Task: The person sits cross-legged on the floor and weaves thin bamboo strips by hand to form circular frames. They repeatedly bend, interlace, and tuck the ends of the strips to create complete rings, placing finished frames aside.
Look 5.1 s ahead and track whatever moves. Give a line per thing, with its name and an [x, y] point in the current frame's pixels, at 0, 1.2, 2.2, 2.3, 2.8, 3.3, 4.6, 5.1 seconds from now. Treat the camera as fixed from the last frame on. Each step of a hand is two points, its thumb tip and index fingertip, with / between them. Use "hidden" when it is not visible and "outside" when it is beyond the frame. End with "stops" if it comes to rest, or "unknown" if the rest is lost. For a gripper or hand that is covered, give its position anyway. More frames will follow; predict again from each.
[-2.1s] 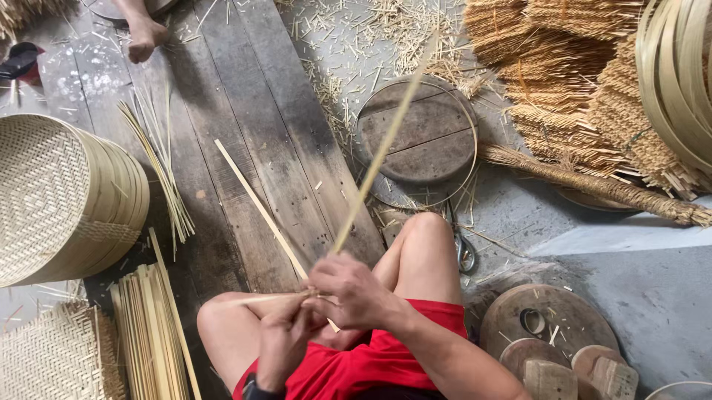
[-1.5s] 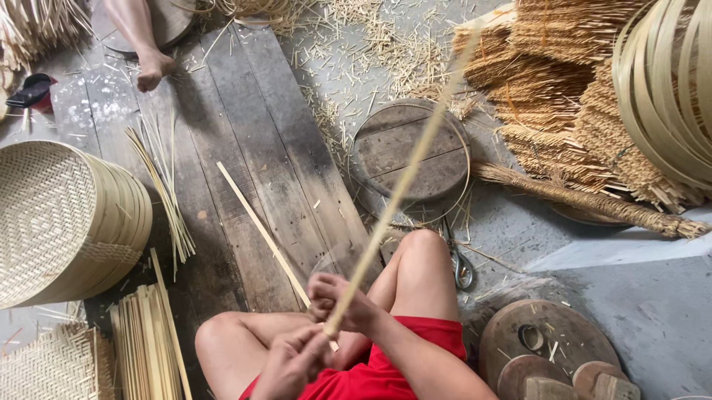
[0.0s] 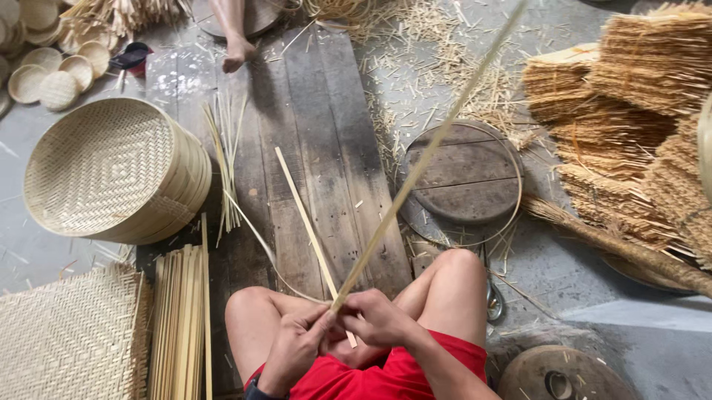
long bamboo strip for a hoop: [409, 183] [391, 195] [263, 239] [216, 313] [210, 328] [316, 291] [338, 276] [355, 279]
thin bamboo binding strip: [267, 250] [281, 256] [316, 220] [316, 219] [319, 214] [321, 210] [336, 284] [342, 260]
left hand: [334, 315]/[346, 311] [335, 294]/[342, 284] [286, 219]/[284, 215] [263, 223]/[259, 217] [292, 285]/[293, 276] [327, 306]/[325, 296] [334, 286]/[334, 285] [350, 288]/[352, 286]
right hand: [334, 317]/[325, 308] [341, 287]/[339, 286] [352, 270]/[337, 269] [344, 278]/[331, 282] [317, 293]/[319, 271] [330, 276]/[333, 275] [352, 284]/[350, 275] [363, 283]/[363, 284]

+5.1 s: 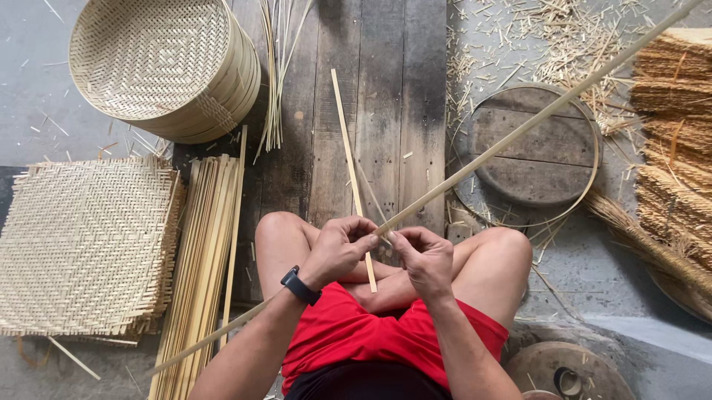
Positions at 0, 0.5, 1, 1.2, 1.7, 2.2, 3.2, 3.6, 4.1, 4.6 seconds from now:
long bamboo strip for a hoop: [384, 228] [401, 225] [407, 220] [407, 228] [394, 220] [387, 229] [425, 250] [416, 252] [396, 267] [378, 303]
thin bamboo binding strip: [373, 200] [340, 179] [446, 294] [425, 315] [403, 258] [467, 243] [613, 209] [584, 226] [542, 252] [489, 283]
left hand: [376, 238]/[379, 236] [392, 229]/[379, 244] [400, 233]/[398, 226] [398, 234]/[398, 229] [387, 230]/[387, 221] [378, 243]/[379, 238] [331, 290]/[324, 289] [192, 319]/[172, 330] [91, 255]/[99, 256] [368, 240]/[374, 242]
right hand: [393, 235]/[392, 237] [393, 244]/[391, 243] [415, 230]/[406, 249] [402, 238]/[407, 258] [405, 261]/[405, 272] [377, 220]/[373, 225] [635, 172]/[659, 149] outside outside/[699, 163] [469, 258]/[433, 256]

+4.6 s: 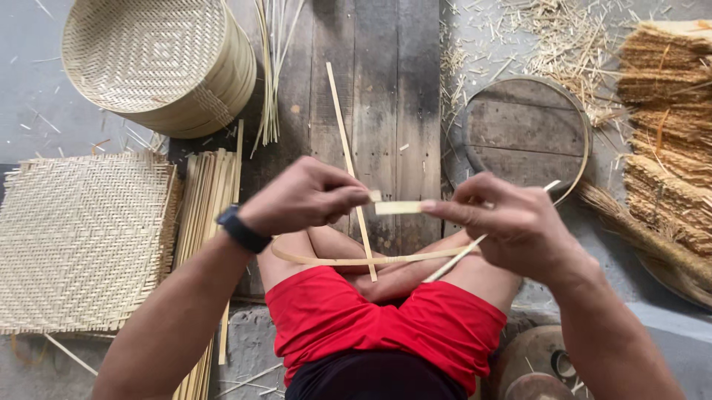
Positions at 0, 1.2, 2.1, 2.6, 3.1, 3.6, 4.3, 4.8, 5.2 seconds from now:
long bamboo strip for a hoop: [373, 261] [389, 261] [380, 258] [386, 273] [384, 278] [423, 112] [359, 138] [392, 127] [410, 150]
thin bamboo binding strip: [489, 233] [468, 254] [459, 254] [465, 259] [471, 254] [458, 214] [507, 192] [405, 210] [401, 217]
left hand: [361, 195]/[367, 201] [398, 219]/[396, 229] [392, 232]/[392, 250] [395, 231]/[396, 250] [396, 221]/[395, 241] [278, 147]/[291, 162] [280, 179]/[294, 186] [342, 206]/[355, 209] [370, 218]/[381, 219]
right hand: [467, 211]/[430, 207] [438, 249]/[415, 226] [422, 248]/[404, 229] [428, 248]/[408, 228] [430, 228]/[416, 218] [483, 214]/[470, 211] [510, 203]/[501, 201] [418, 221]/[418, 213] [409, 224]/[410, 221]

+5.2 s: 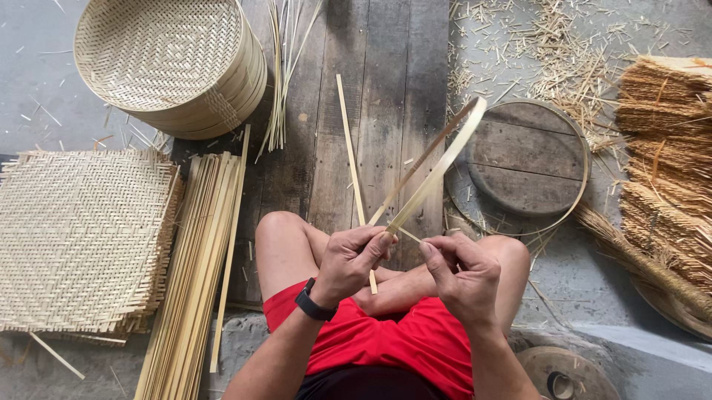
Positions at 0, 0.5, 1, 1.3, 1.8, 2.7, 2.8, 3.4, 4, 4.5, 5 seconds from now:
long bamboo strip for a hoop: [428, 172] [428, 180] [475, 218] [482, 209] [445, 195] [449, 196] [447, 195] [521, 244] [458, 196] [498, 259] [462, 201]
thin bamboo binding strip: [417, 239] [415, 246] [413, 243] [432, 207] [457, 253] [415, 213] [419, 220] [433, 246] hidden hidden hidden
left hand: [385, 239]/[395, 240] [385, 240]/[392, 246] [415, 266]/[419, 273] [423, 247]/[430, 242] [429, 230]/[433, 229] [428, 252]/[437, 245] [432, 247]/[437, 245] [445, 272]/[448, 276] [437, 251]/[436, 250] [461, 307]/[471, 300] [431, 251]/[434, 249]
right hand: [425, 247]/[425, 244] [426, 254]/[426, 254] [415, 228]/[418, 227] [459, 233]/[468, 216] [469, 287]/[469, 290] [447, 247]/[451, 232] [447, 261]/[449, 259] [451, 212]/[437, 222] [449, 279]/[453, 277] [459, 242]/[444, 253] [449, 277]/[453, 272]

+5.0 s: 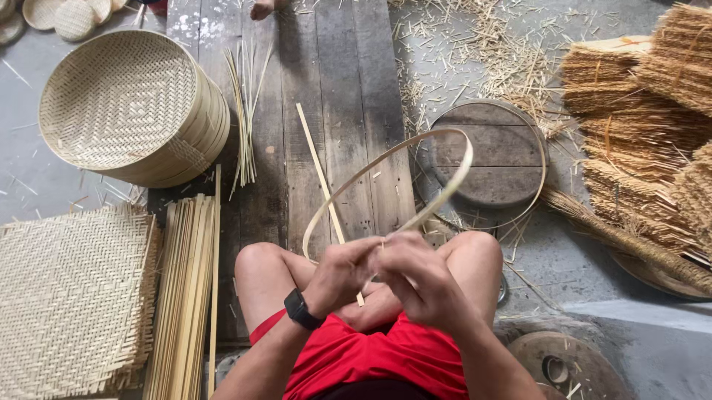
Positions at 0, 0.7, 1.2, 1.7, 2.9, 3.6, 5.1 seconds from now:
long bamboo strip for a hoop: [389, 200] [398, 210] [430, 202] [445, 187] [398, 311] [272, 283] [334, 136]
thin bamboo binding strip: hidden hidden hidden [375, 223] [357, 230] [380, 228] [393, 232]
left hand: [377, 254]/[381, 251] [374, 268]/[385, 255] [383, 258]/[379, 238] [361, 241]/[356, 223] [357, 229]/[355, 230] [380, 222]/[388, 225] [388, 238]/[378, 229]
right hand: [379, 275]/[381, 269] [380, 256]/[375, 250] [412, 244]/[404, 249] [358, 222]/[345, 217] [365, 224]/[365, 216] [384, 237]/[388, 238] [401, 237]/[401, 240]

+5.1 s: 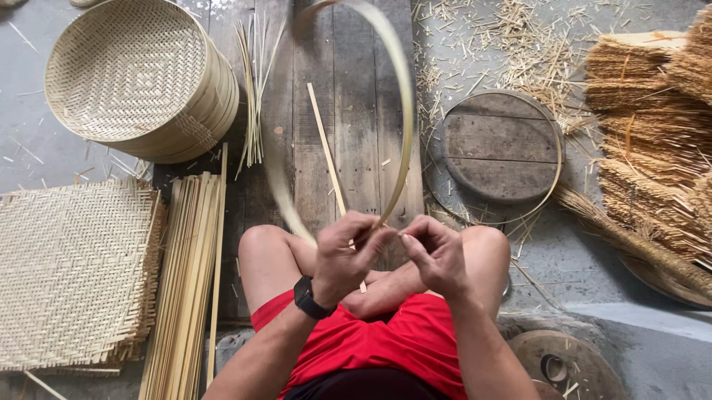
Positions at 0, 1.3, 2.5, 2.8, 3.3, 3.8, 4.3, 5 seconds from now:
long bamboo strip for a hoop: [339, 122] [379, 237] [490, 147] stops
flat bamboo strip: [337, 187] [337, 187] [337, 187] [320, 171] [329, 161] [383, 141] [396, 153] [513, 151]
flat bamboo strip: [217, 267] [217, 267] [217, 267] [208, 219] [264, 215] [328, 153] [324, 181] [370, 260]
left hand: [389, 238]/[379, 228] [287, 193]/[301, 204] [234, 289]/[214, 296] [216, 282]/[216, 284] [275, 303]/[280, 296] [338, 237]/[345, 229] [305, 297]/[315, 283] [386, 242]/[393, 238]
right hand: [403, 237]/[403, 240] [478, 200]/[454, 214] [363, 221]/[373, 210] [347, 219]/[350, 217] [353, 225]/[351, 225] [389, 226]/[379, 225] [385, 226]/[377, 221] [450, 206]/[448, 198]

